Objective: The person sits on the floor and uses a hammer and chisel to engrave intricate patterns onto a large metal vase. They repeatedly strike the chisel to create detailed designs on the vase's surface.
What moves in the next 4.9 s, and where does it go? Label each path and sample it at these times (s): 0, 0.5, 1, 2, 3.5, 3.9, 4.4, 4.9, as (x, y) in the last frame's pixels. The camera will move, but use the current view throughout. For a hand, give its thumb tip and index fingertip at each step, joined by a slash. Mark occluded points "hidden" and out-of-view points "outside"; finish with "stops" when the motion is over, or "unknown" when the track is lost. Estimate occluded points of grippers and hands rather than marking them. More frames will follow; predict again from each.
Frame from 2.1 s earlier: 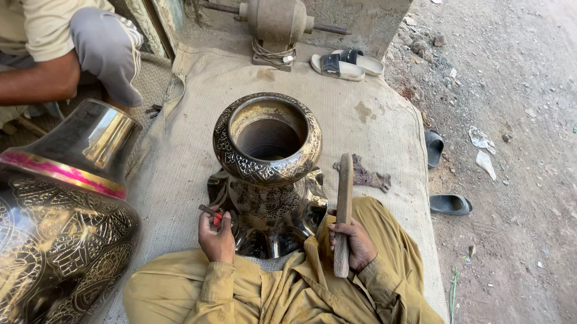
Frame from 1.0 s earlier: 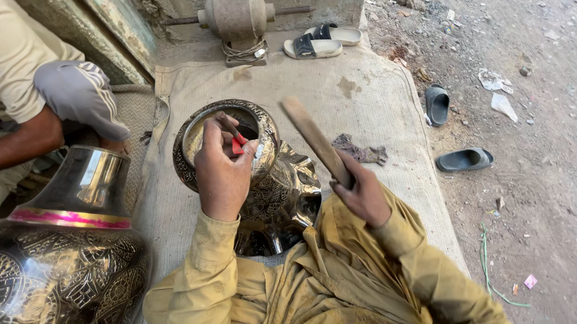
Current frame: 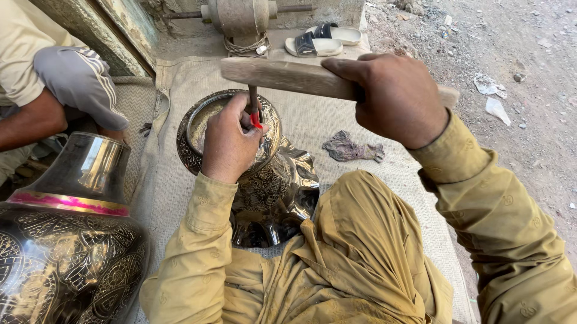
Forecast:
small metal chisel with red band: (254, 110) (264, 112) (286, 122) (257, 120) (238, 120) (239, 127) hidden hidden
flat wooden mallet stick: (335, 81) (336, 81) (349, 122) (328, 69) (344, 99) (320, 83) (268, 125) (287, 134)
left hand: (269, 126)/(257, 110) (272, 132)/(266, 112) (282, 143)/(290, 122) (267, 134)/(260, 121) (257, 128)/(243, 113) (261, 134)/(243, 126) (255, 139)/(241, 136) (250, 147)/(241, 148)
right hand: (357, 87)/(325, 63) (373, 90)/(344, 63) (373, 149)/(356, 111) (365, 89)/(336, 54) (362, 104)/(334, 82) (345, 85)/(302, 65) (300, 137)/(251, 100) (304, 141)/(257, 113)

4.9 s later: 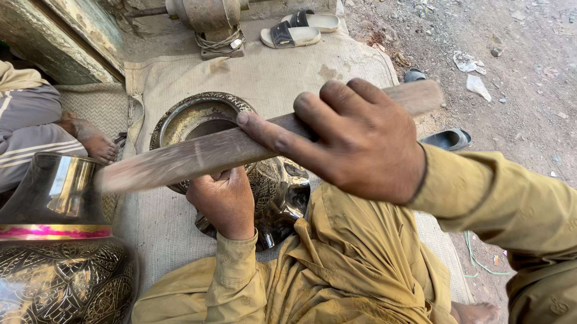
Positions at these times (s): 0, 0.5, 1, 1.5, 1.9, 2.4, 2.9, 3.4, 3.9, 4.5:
small metal chisel with red band: hidden hidden (231, 114) (261, 111) (249, 109) (214, 128) (216, 147) (218, 142) (229, 123) (246, 120)
flat wooden mallet stick: (270, 137) (291, 143) (318, 71) (348, 90) (343, 107) (299, 76) (260, 120) (275, 96) (336, 88) (323, 95)
left hand: (234, 150)/(224, 152) (234, 147)/(223, 152) (246, 129)/(239, 114) (264, 134)/(271, 108) (255, 128)/(252, 108) (233, 133)/(217, 123) (232, 135)/(209, 129) (240, 138)/(218, 140) (243, 137)/(231, 122) (253, 132)/(248, 119)
right hand: (290, 142)/(235, 118) (308, 149)/(251, 124) (342, 67)/(301, 50) (365, 130)/(358, 86) (367, 119)/(347, 95) (337, 81)/(287, 58) (274, 123)/(226, 87) (328, 98)/(290, 60) (354, 79)/(322, 65) (358, 102)/(329, 80)

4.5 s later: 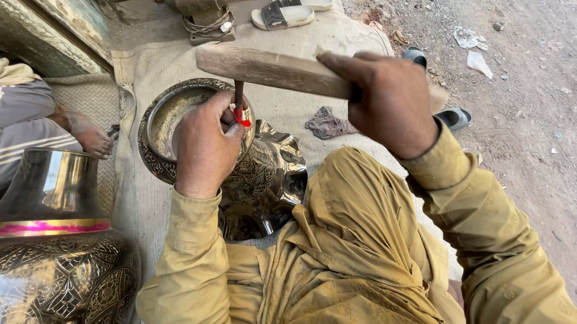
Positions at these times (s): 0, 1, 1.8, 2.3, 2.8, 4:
small metal chisel with red band: (239, 106) (213, 125) hidden hidden (211, 125) (261, 104)
flat wooden mallet stick: (317, 77) (266, 67) (250, 151) (229, 136) (276, 69) (334, 71)
left hand: (246, 119)/(241, 106) (233, 128)/(214, 123) (231, 141)/(216, 141) (238, 140)/(223, 137) (231, 128)/(210, 118) (263, 127)/(267, 104)
right hand: (353, 83)/(322, 61) (333, 64)/(289, 35) (291, 130)/(246, 107) (312, 123)/(270, 88) (332, 76)/(290, 36) (366, 107)/(359, 70)

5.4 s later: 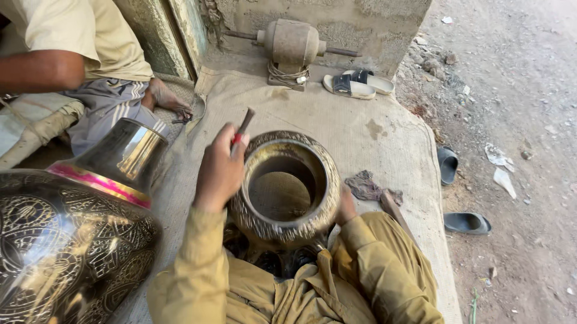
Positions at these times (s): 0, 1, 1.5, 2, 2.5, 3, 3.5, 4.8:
engraved metal vase with fluted rim: (281, 205) (288, 251) (285, 221) (277, 169) (288, 167) (297, 165) (298, 176) (301, 172)
small metal chisel with red band: (242, 131) outside outside (206, 249) (234, 238) (246, 250) (238, 257) (267, 235)
flat wooden mallet stick: (397, 214) (397, 214) (397, 214) hidden hidden hidden hidden (424, 234)
left hand: (246, 137)/(240, 142) outside outside/(191, 318) (210, 248)/(219, 245) (238, 236)/(246, 234) (250, 249)/(260, 244) (242, 255)/(253, 251) (286, 245)/(279, 229)
right hand: (327, 170)/(317, 170) (320, 178)/(320, 181) (339, 138)/(335, 143) (321, 92)/(326, 107) (336, 88)/(336, 102) (357, 101)/(353, 113) (365, 109)/(364, 122) (417, 251)/(433, 225)

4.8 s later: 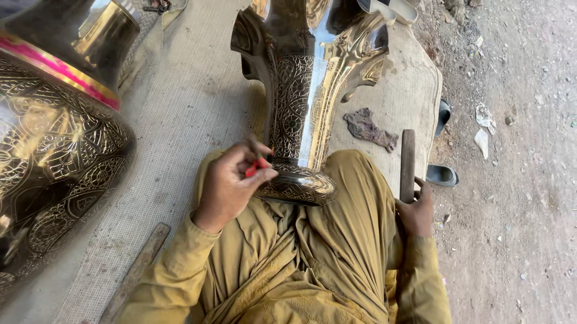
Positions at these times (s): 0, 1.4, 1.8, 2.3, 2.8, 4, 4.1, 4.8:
small metal chisel with red band: (256, 160) (300, 175) (320, 191) (318, 192) (311, 179) (274, 180) (275, 177) (310, 179)
flat wooden mallet stick: (408, 180) (396, 186) (400, 216) (391, 211) (380, 196) (335, 159) (383, 178) (402, 191)
left hand: (275, 173)/(269, 156) (310, 180)/(319, 149) (313, 189)/(340, 188) (315, 197)/(337, 189) (312, 183)/(329, 165) (288, 178)/(278, 168) (289, 178)/(277, 170) (310, 185)/(325, 166)
right hand: (392, 195)/(413, 173) (414, 202)/(408, 174) (405, 232)/(418, 213) (399, 232)/(409, 208) (390, 230)/(396, 192) (364, 169)/(344, 145) (374, 181)/(342, 153) (420, 208)/(424, 180)

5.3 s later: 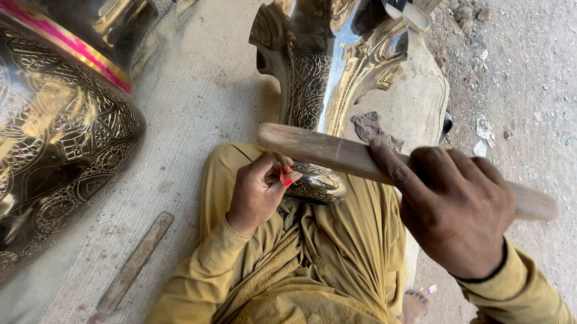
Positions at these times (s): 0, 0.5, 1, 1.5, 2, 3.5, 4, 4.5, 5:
small metal chisel with red band: (285, 173) (297, 181) (307, 185) (310, 198) (318, 201) (293, 172) (278, 191) (265, 192) (205, 93)
flat wooden mallet stick: (401, 171) (395, 190) (415, 227) (386, 224) (403, 245) (391, 175) (342, 178) (365, 187) (349, 187)
left hand: (300, 175)/(290, 169) (307, 185)/(305, 176) (308, 187)/(321, 176) (312, 189)/(331, 192) (304, 189)/(328, 191) (303, 177)/(301, 161) (285, 180)/(281, 169) (278, 184)/(271, 176) (225, 103)/(225, 103)
right hand: (411, 173)/(382, 146) (429, 202)/(425, 176) (413, 232)/(434, 215) (410, 220)/(412, 213) (403, 233)/(425, 226) (418, 189)/(423, 155) (375, 176)/(350, 147) (311, 181)/(287, 142) (330, 198)/(340, 174)

